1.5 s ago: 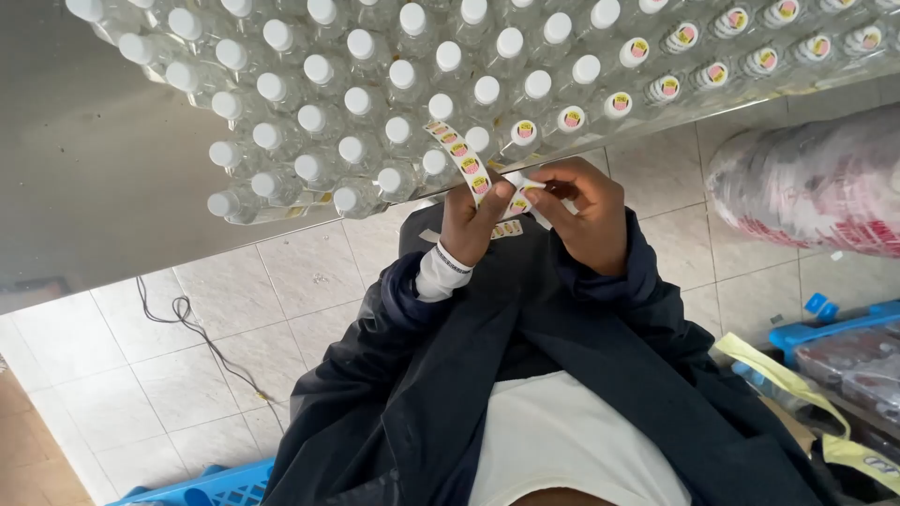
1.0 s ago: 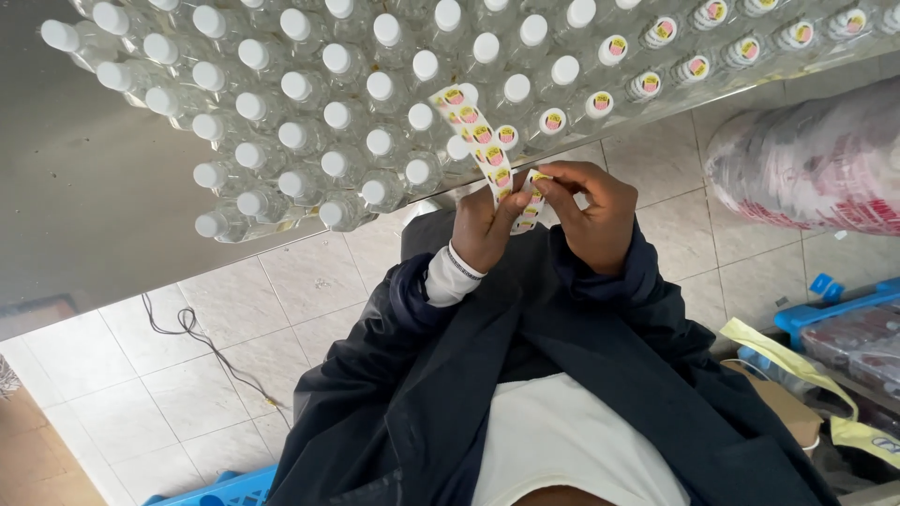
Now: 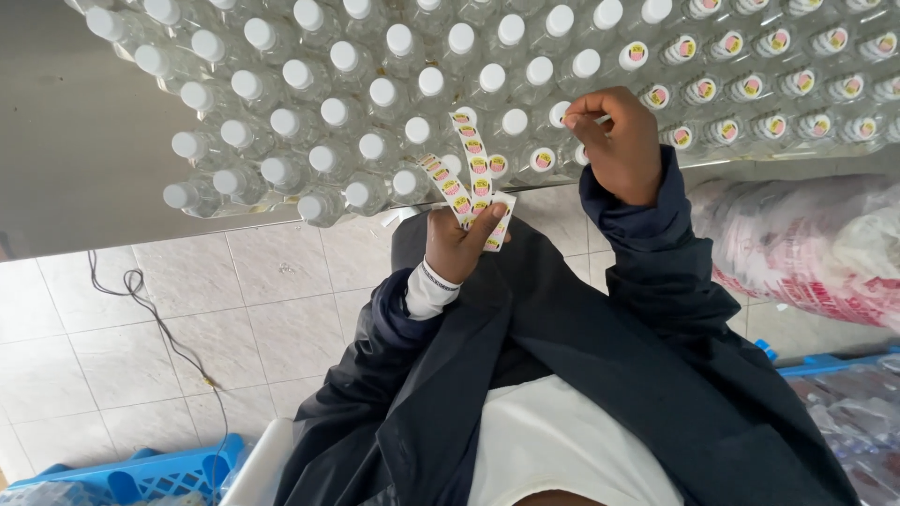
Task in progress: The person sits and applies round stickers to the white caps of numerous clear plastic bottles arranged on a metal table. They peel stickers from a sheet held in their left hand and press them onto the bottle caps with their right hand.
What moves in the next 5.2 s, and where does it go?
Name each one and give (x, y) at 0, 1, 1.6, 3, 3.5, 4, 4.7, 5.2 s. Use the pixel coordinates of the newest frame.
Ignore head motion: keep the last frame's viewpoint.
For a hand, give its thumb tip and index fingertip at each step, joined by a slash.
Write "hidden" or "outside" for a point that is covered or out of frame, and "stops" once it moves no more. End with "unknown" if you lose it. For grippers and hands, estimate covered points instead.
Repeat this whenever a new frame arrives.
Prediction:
bunch of sticker backing strips: (475, 197) (460, 187) (430, 213) (499, 193) (507, 202) (485, 199) (472, 193) (466, 187)
round pink and yellow sticker: hidden hidden hidden (537, 197) (534, 197) (603, 88) (584, 63) (584, 61)
left hand: (501, 210)/(502, 231) (486, 204)/(489, 215) (454, 223)/(458, 243) (518, 213)/(517, 204) (523, 210)/(520, 206) (506, 211)/(479, 236) (491, 206)/(469, 231) (490, 203)/(472, 224)
right hand: (570, 114)/(571, 114) (567, 97)/(572, 101) (465, 230)/(476, 199) (532, 204)/(536, 185) (537, 200)/(542, 188) (608, 86)/(608, 88) (583, 49)/(581, 52) (581, 58)/(603, 4)

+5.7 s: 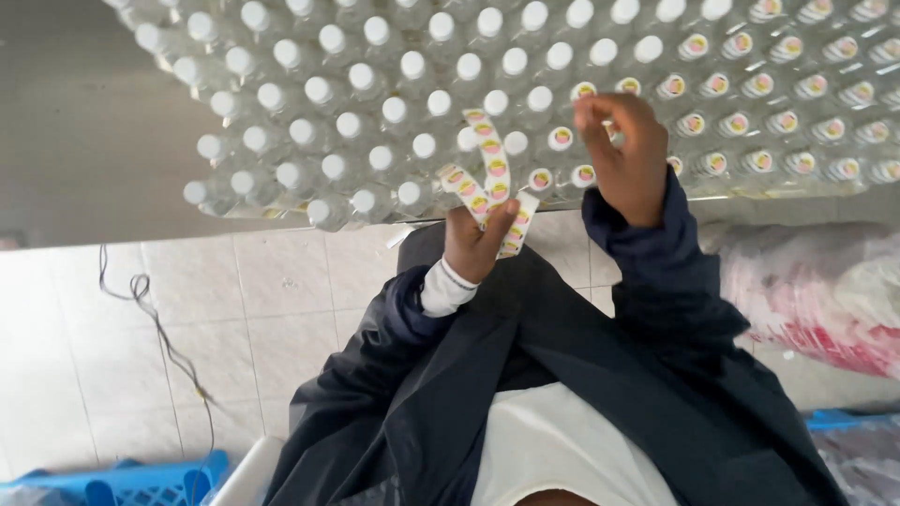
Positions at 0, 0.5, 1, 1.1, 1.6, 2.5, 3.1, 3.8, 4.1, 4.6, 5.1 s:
bunch of sticker backing strips: (491, 197) (505, 192) (544, 193) (542, 188) (517, 191) (466, 194) (467, 194) (471, 186) (471, 185) (469, 186) (470, 193)
round pink and yellow sticker: hidden (567, 188) (588, 185) (587, 186) (580, 181) (542, 104) stops
round pink and yellow sticker: hidden hidden hidden hidden hidden hidden hidden (519, 189) (525, 188) (524, 188) (612, 55)
left hand: (511, 206)/(481, 237) (532, 200)/(544, 179) (583, 205)/(580, 198) (577, 200)/(574, 195) (549, 203)/(535, 221) (499, 206)/(471, 233) (501, 211)/(482, 231) (515, 206)/(503, 203) (517, 201)/(508, 196) (511, 204)/(504, 201) (507, 209)/(489, 231)
right hand: (585, 114)/(579, 115) (569, 193)/(569, 177) (592, 184)/(592, 166) (586, 186)/(588, 173) (580, 164)/(583, 157) (536, 93)/(538, 101) (541, 93)/(541, 73) (515, 198)/(511, 176) (515, 197)/(511, 177) (511, 193)/(510, 179) (618, 52)/(621, 39)

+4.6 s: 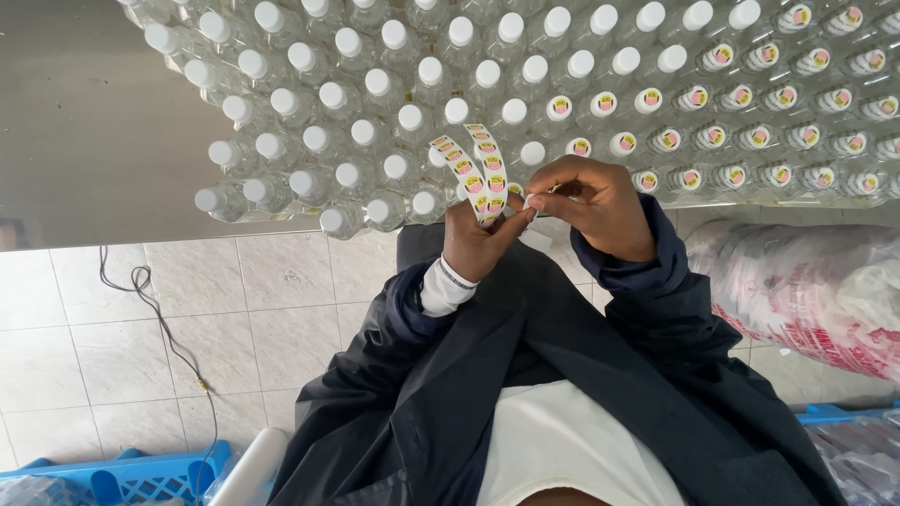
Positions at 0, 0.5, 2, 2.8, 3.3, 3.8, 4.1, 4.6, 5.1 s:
bunch of sticker backing strips: (487, 191) (487, 199) (490, 200) (499, 188) (486, 191) (458, 200) stops
round pink and yellow sticker: (543, 195) (636, 59) (622, 60) stops
round pink and yellow sticker: hidden hidden hidden (552, 196) (537, 199) (532, 152) stops
left hand: (528, 211)/(521, 207) (525, 217)/(505, 238) (529, 218)/(508, 239) (549, 203)/(547, 195) (536, 208)/(528, 204) (507, 212)/(501, 219) (504, 212)/(497, 221) (506, 211)/(498, 216) (501, 215)/(502, 213)
right hand: (529, 201)/(530, 186) (645, 58)/(648, 43) (620, 57)/(618, 42) (550, 206)/(552, 184) (543, 195)/(541, 187) (536, 145)/(536, 148) (538, 146)/(536, 148) (534, 145)/(531, 146) (527, 149)/(537, 143)

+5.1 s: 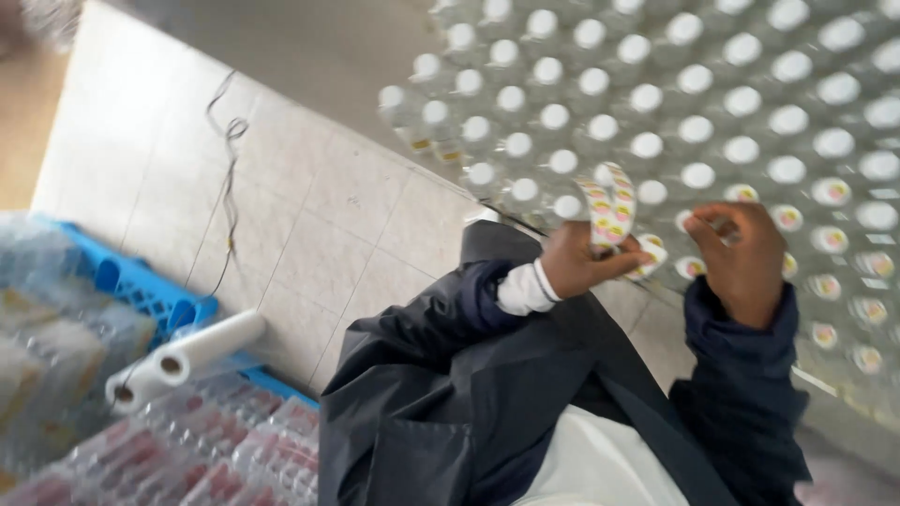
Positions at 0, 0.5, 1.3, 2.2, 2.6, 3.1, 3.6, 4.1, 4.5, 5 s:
bunch of sticker backing strips: (612, 222) (597, 233) (626, 222) (645, 207) (648, 204) (643, 211) (635, 229) (594, 218) (600, 212) (601, 211)
round pink and yellow sticker: hidden hidden (661, 259) (674, 247) (679, 244) (672, 244) (817, 256) (862, 195) (890, 211) (879, 210)
left hand: (644, 260)/(641, 259) (628, 265)/(615, 272) (656, 259)/(647, 264) (669, 244)/(659, 235) (668, 241)/(641, 226) (668, 251)/(649, 242) (670, 267)/(649, 269) (631, 249)/(601, 261) (636, 245)/(615, 256) (640, 244)/(615, 257)
right hand: (688, 218)/(697, 218) (679, 216)/(699, 192) (668, 256)/(676, 234) (686, 234)/(697, 226) (683, 237)/(698, 218) (687, 239)/(693, 236) (817, 265)/(804, 263) (863, 204)/(861, 197) outside/(891, 217) (892, 216)/(890, 211)

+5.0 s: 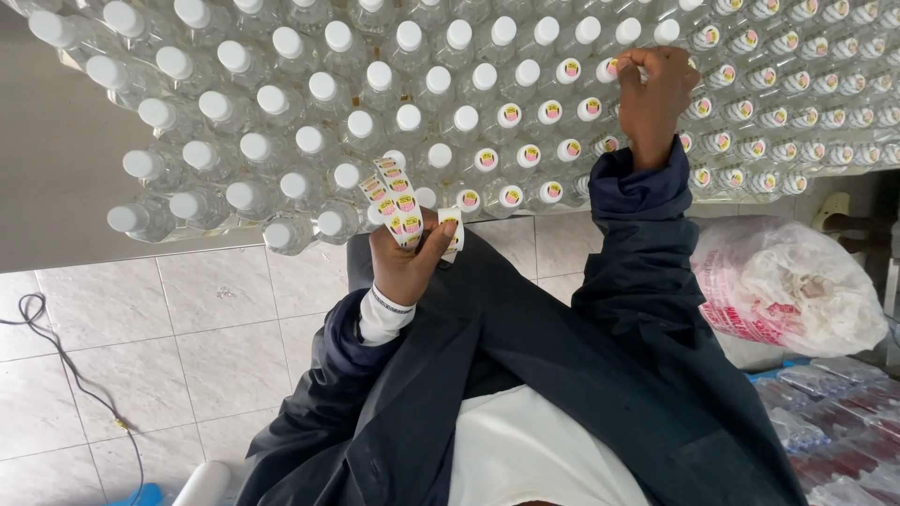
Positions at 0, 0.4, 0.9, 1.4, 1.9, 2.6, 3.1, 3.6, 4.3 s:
bunch of sticker backing strips: (402, 214) (402, 212) (404, 214) (398, 223) (445, 208) (438, 210) (403, 222) (388, 219) (392, 215)
round pink and yellow sticker: hidden hidden hidden hidden (498, 229) (491, 224) (473, 117) (470, 117) (465, 114)
left hand: (452, 222)/(442, 243) (451, 222)/(442, 243) (454, 226)/(443, 243) (448, 232)/(440, 253) (494, 231)/(477, 249) (486, 227)/(478, 220) (457, 234)/(439, 258) (440, 231)/(419, 259) (443, 227)/(428, 249)
right hand: (625, 62)/(623, 59) (611, 62)/(619, 63) (609, 50)/(628, 55) (643, 62)/(634, 59) (502, 238)/(498, 213) (496, 223)/(494, 216) (475, 108)/(476, 118) (475, 110)/(471, 119) (487, 92)/(478, 87)

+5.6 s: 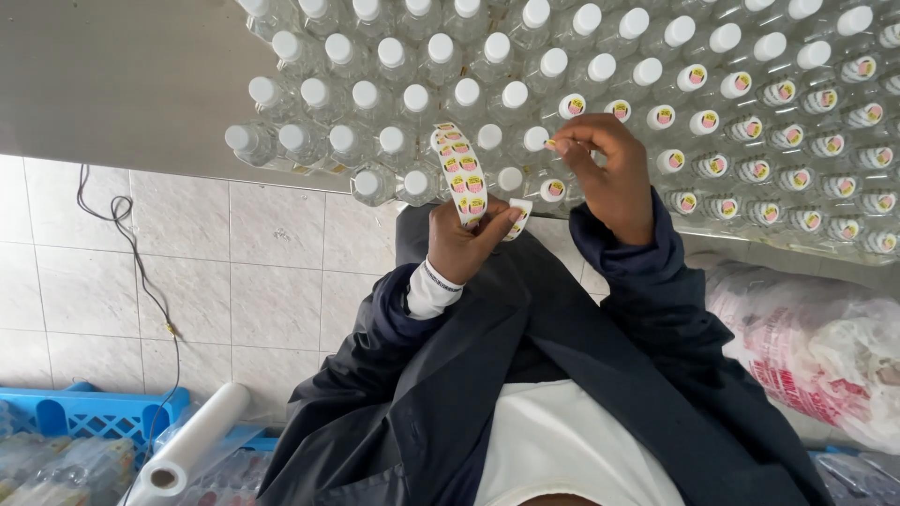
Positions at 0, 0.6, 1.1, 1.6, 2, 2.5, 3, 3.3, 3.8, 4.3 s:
bunch of sticker backing strips: (468, 190) (451, 187) (459, 185) (469, 184) (486, 187) (457, 195) (425, 196) (428, 192) (437, 194) (456, 204)
round pink and yellow sticker: hidden hidden hidden (521, 205) (540, 201) (552, 179) (510, 179) stops
left hand: (517, 210)/(510, 214) (499, 205)/(494, 216) (506, 204)/(501, 212) (514, 202)/(510, 208) (537, 207)/(533, 197) (505, 211)/(498, 216) (478, 205)/(473, 215) (482, 204)/(475, 214) (487, 202)/(481, 211) (503, 220)/(492, 208)
right hand: (560, 141)/(557, 138) (542, 135)/(541, 134) (532, 136)/(549, 109) (522, 220)/(521, 194) (537, 207)/(539, 192) (543, 174)/(543, 168) (516, 176)/(511, 176) (514, 172)/(507, 170) (538, 158)/(529, 149) (512, 209)/(506, 192)

